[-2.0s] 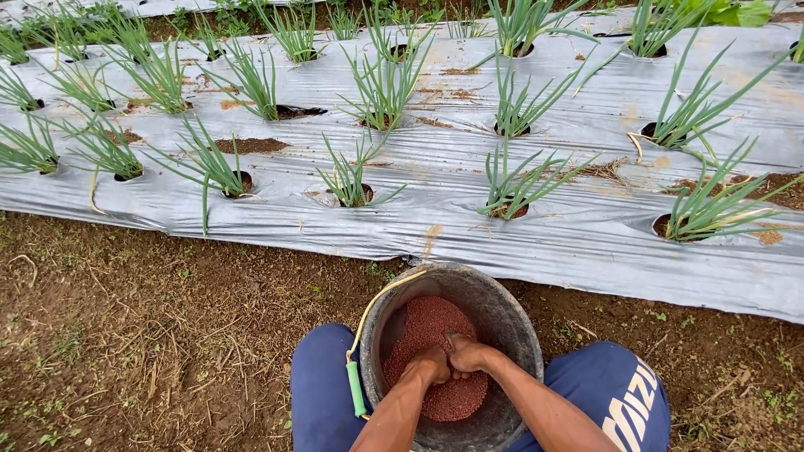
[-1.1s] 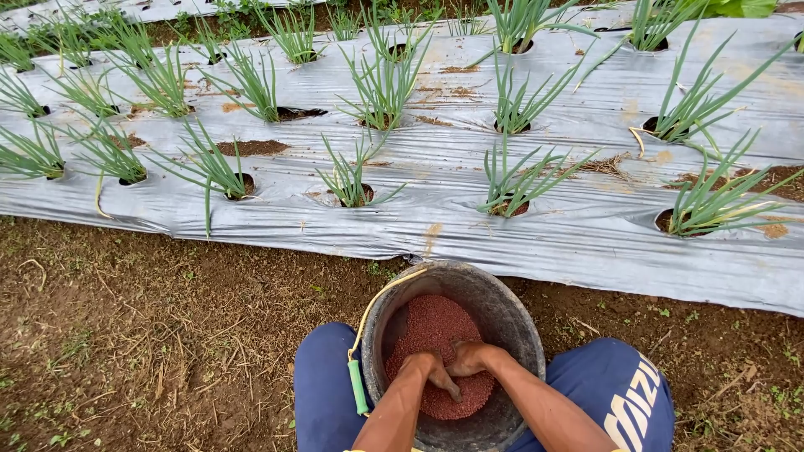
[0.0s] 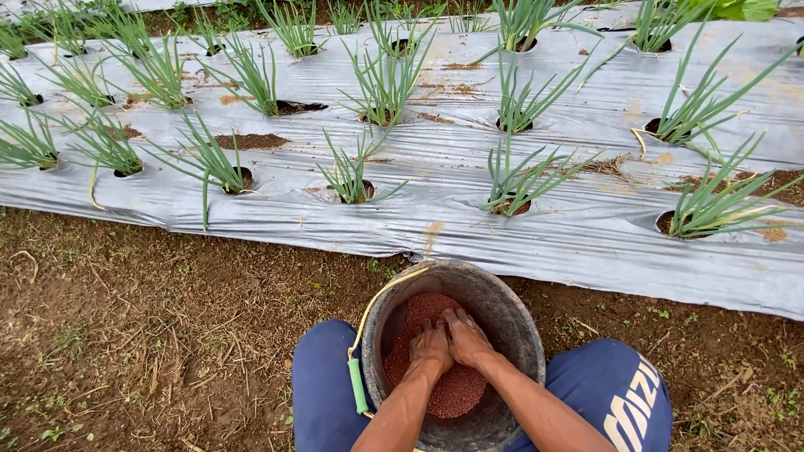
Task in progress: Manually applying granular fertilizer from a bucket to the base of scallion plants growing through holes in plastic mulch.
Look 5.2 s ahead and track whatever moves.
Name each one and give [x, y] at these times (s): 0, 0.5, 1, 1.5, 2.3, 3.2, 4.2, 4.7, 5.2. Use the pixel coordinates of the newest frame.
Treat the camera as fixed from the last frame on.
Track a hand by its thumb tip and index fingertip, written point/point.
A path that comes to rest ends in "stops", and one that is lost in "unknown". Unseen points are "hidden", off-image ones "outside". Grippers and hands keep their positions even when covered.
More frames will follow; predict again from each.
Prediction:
black bucket with green-grip handle: [454, 357] [454, 357] [454, 357] [454, 357] [454, 357] [454, 357] [454, 357] [449, 343] [442, 344]
left hand: [448, 354]/[441, 320] [460, 386]/[439, 352] [459, 401]/[434, 372] [454, 400]/[437, 371] [447, 383]/[437, 358] [456, 376]/[445, 340] [448, 350]/[444, 318] [384, 316]/[373, 302] [369, 324]/[379, 319]
right hand: [458, 343]/[445, 311] [452, 355]/[452, 330] [455, 369]/[456, 350] [456, 372]/[452, 340] [462, 368]/[448, 339] [454, 351]/[445, 336] [454, 329]/[451, 312] [433, 321]/[436, 300] [432, 345]/[430, 326]

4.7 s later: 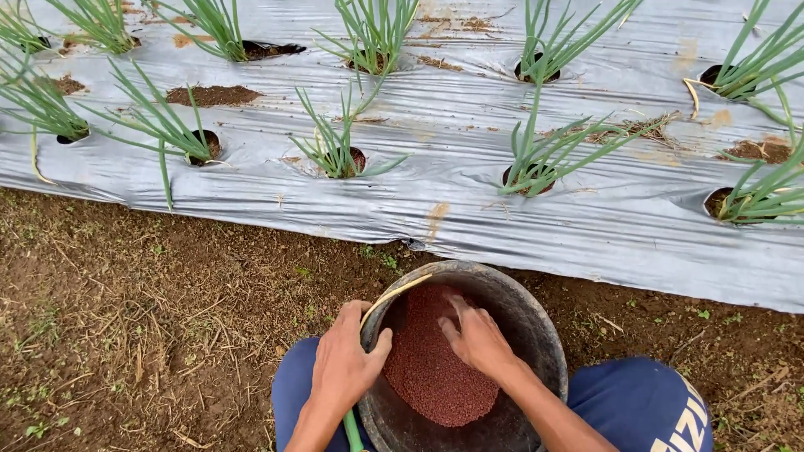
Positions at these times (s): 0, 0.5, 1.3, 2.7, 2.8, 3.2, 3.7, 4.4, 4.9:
black bucket with green-grip handle: [461, 362] [453, 362] [147, 261] outside outside outside outside outside outside
red fertilizer granules: [437, 358] [428, 354] [228, 295] outside outside outside outside outside outside
left hand: [383, 330]/[369, 313] [366, 336]/[377, 327] outside outside outside outside outside outside outside
right hand: [440, 325]/[443, 297] [438, 348]/[435, 324] [200, 278]/[211, 269] [104, 122]/[100, 124] [147, 129]/[148, 132] [177, 131]/[189, 133] outside [90, 128]/[93, 130] [85, 131]/[90, 134]

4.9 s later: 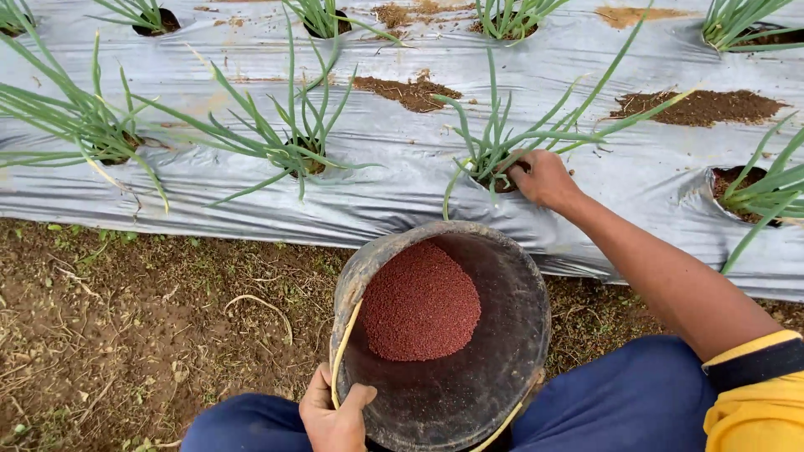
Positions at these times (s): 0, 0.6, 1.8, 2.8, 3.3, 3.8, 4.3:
black bucket with green-grip handle: [440, 336] [441, 330] [439, 333] [456, 332] [447, 334] stops
red fertilizer granules: [420, 304] [426, 302] [423, 302] [432, 317] [425, 298] [420, 312] [423, 310]
left hand: [369, 386]/[336, 397] [371, 383]/[344, 396] [365, 380]/[355, 371] [408, 383]/[377, 404] [399, 385]/[366, 403] [400, 385]/[368, 402] [393, 387]/[362, 403]
right hand: [512, 164]/[501, 166] [498, 166]/[507, 176] [484, 173]/[480, 180] [598, 271]/[601, 262] [446, 325]/[432, 323] [474, 255]/[479, 270] [523, 161]/[522, 168]

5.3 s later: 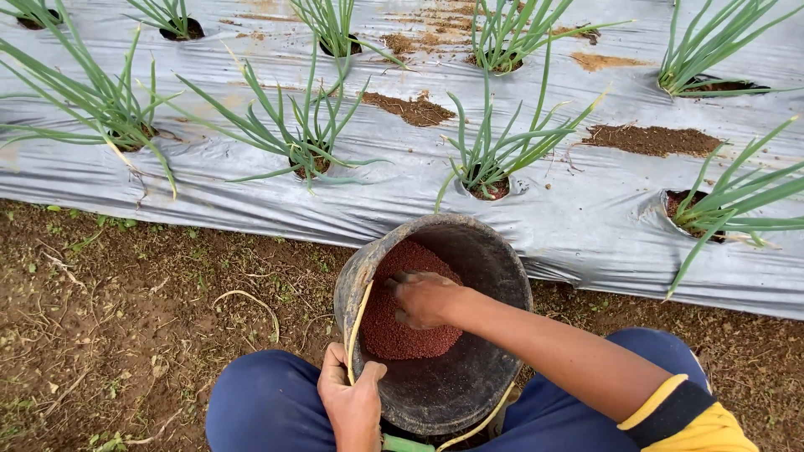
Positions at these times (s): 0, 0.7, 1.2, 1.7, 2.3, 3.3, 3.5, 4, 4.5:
left hand: [381, 367]/[352, 376] [384, 369]/[353, 379] [387, 368]/[355, 380] [387, 369]/[355, 378] [391, 367]/[359, 377] [393, 366]/[359, 375] [392, 366]/[360, 375] [392, 365]/[361, 374] [396, 364]/[369, 375]
right hand: [395, 320]/[387, 292] [403, 296]/[405, 265] [403, 292]/[407, 263] [404, 292]/[407, 263] [384, 322]/[374, 285] [377, 330]/[362, 305] [384, 330]/[369, 296] [397, 296]/[399, 263] [397, 300]/[420, 281]

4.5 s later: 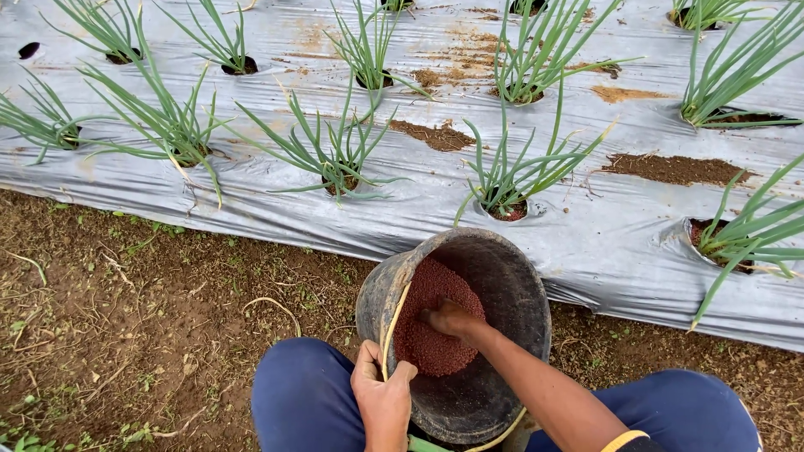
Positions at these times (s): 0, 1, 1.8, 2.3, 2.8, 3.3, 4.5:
black bucket with green-grip handle: [454, 335] [452, 340] [420, 314] [407, 318] [393, 314] [376, 310] [411, 317]
red fertilizer granules: [437, 318] [439, 328] [411, 319] [379, 318] [367, 313] [361, 313] [397, 321]
left hand: [410, 368]/[383, 376] [410, 372]/[380, 380] [337, 308]/[312, 306] [342, 317]/[310, 318] [340, 328]/[305, 329] [340, 336]/[304, 335] [348, 338]/[323, 339]
right hand: [415, 312]/[438, 297] [434, 278]/[440, 273] [408, 299]/[414, 293] [384, 290]/[391, 305] [279, 214]/[294, 229] [314, 189]/[320, 194] [414, 326]/[397, 298]

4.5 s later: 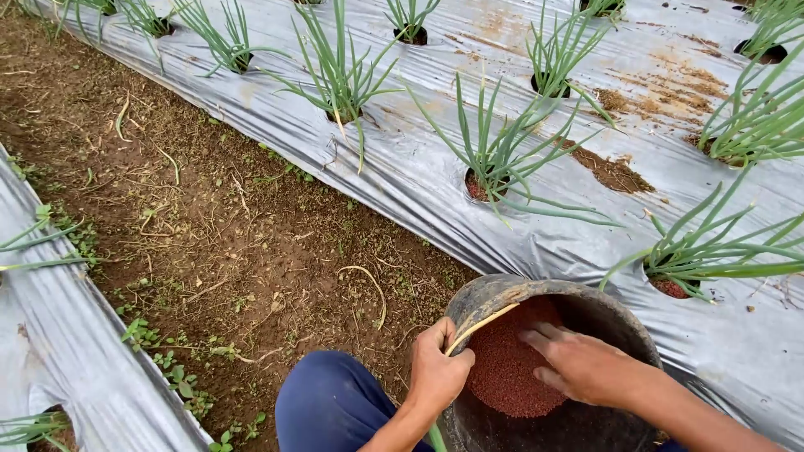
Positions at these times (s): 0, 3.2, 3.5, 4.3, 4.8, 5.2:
black bucket with green-grip handle: [550, 370] outside outside outside [115, 89] [131, 132]
red fertilizer granules: [515, 359] [92, 278] [124, 198] outside [123, 85] [135, 129]
left hand: [466, 360]/[444, 353] outside outside outside [8, 82]/outside [11, 126]/outside
right hand: [534, 373]/[520, 334] [118, 239]/[127, 223] [130, 185]/[145, 160] outside/[222, 4] [304, 100]/[305, 105] [349, 131]/[350, 132]

